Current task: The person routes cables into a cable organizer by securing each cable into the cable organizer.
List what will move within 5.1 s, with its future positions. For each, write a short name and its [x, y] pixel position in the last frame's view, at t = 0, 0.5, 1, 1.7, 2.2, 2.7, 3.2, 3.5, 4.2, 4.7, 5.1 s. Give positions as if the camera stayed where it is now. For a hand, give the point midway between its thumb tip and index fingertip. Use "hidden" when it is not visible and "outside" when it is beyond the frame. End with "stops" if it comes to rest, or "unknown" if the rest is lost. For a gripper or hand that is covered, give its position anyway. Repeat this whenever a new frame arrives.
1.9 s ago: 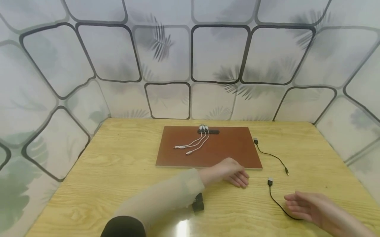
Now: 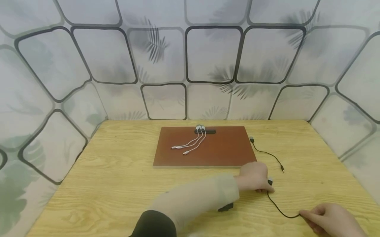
black USB cable: [279, 210] [275, 210] [278, 210] [272, 202] [269, 196] [266, 192] [264, 190] [262, 187] [256, 183] [251, 179] [246, 176]
right hand: [303, 219] [297, 214] [297, 211] [287, 208] [286, 210] [282, 205] [280, 205] [277, 201] [268, 197] [262, 192] [258, 189]

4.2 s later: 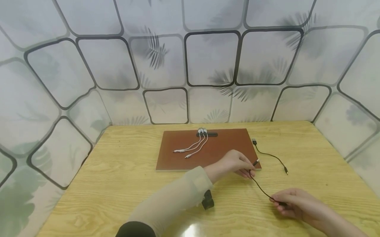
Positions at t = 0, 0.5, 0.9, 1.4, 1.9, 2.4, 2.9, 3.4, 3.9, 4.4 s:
black USB cable: [258, 184] [253, 181] [248, 178] [243, 177] [240, 173] [237, 168] [233, 166] [228, 161] [226, 158] [224, 157]
left hand: [255, 169] [251, 164] [245, 163] [240, 162] [235, 159] [231, 156] [226, 154] [221, 150] [218, 147] [215, 144]
right hand: [271, 199] [265, 193] [261, 191] [255, 188] [252, 183] [250, 176] [243, 174] [238, 169] [235, 165] [232, 162]

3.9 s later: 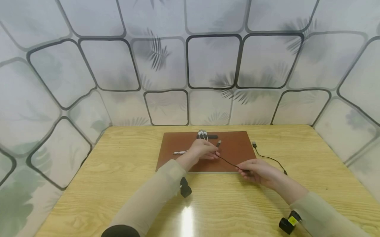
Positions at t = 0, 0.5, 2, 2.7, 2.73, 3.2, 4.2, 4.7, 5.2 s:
black USB cable: [226, 161] [224, 159] [221, 147] [220, 146] [221, 146] [221, 143] [220, 147] stops
left hand: [218, 149] [215, 146] [212, 137] stops
right hand: [235, 167] [232, 164] [229, 150] [226, 148] [226, 147] [228, 146] [226, 150] stops

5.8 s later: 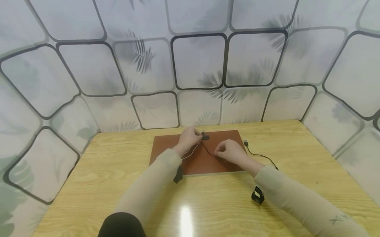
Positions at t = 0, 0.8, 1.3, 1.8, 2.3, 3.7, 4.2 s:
left hand: [202, 137] [202, 140] [206, 141] [214, 143] [222, 145] [237, 148] [241, 151]
right hand: [215, 154] [218, 152] [221, 150] [223, 151] [227, 152] [249, 151] [262, 149]

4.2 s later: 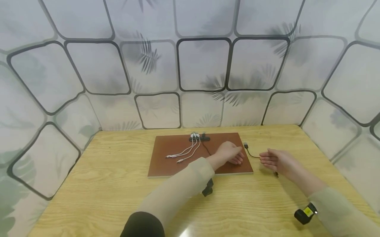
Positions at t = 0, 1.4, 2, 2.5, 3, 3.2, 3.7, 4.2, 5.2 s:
black USB cable: [258, 157] [260, 158] [260, 157] [262, 157] [260, 156] [259, 155] [259, 154] [257, 156] [250, 152]
left hand: [242, 152] [250, 156] [250, 154] [252, 157] [253, 152] [251, 149] [253, 144] [251, 145] [239, 147]
right hand: [263, 151] [277, 157] [276, 162] [273, 168] [273, 168] [272, 168] [267, 171] [264, 170] [260, 161]

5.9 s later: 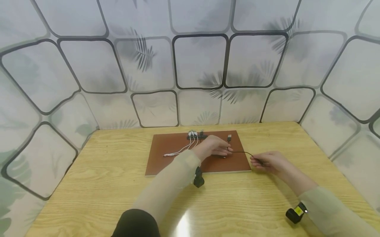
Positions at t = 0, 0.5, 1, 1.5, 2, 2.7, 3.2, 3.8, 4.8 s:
black USB cable: [239, 151] [235, 150] [230, 147] [225, 146] [222, 145] [218, 145] [216, 144] [214, 142] [214, 141]
left hand: [230, 146] [227, 144] [221, 141] [216, 141] [213, 141] [209, 140] [206, 139] [204, 137] [204, 136]
right hand: [251, 157] [246, 156] [240, 152] [235, 151] [232, 150] [228, 149] [226, 148] [223, 146] [223, 146]

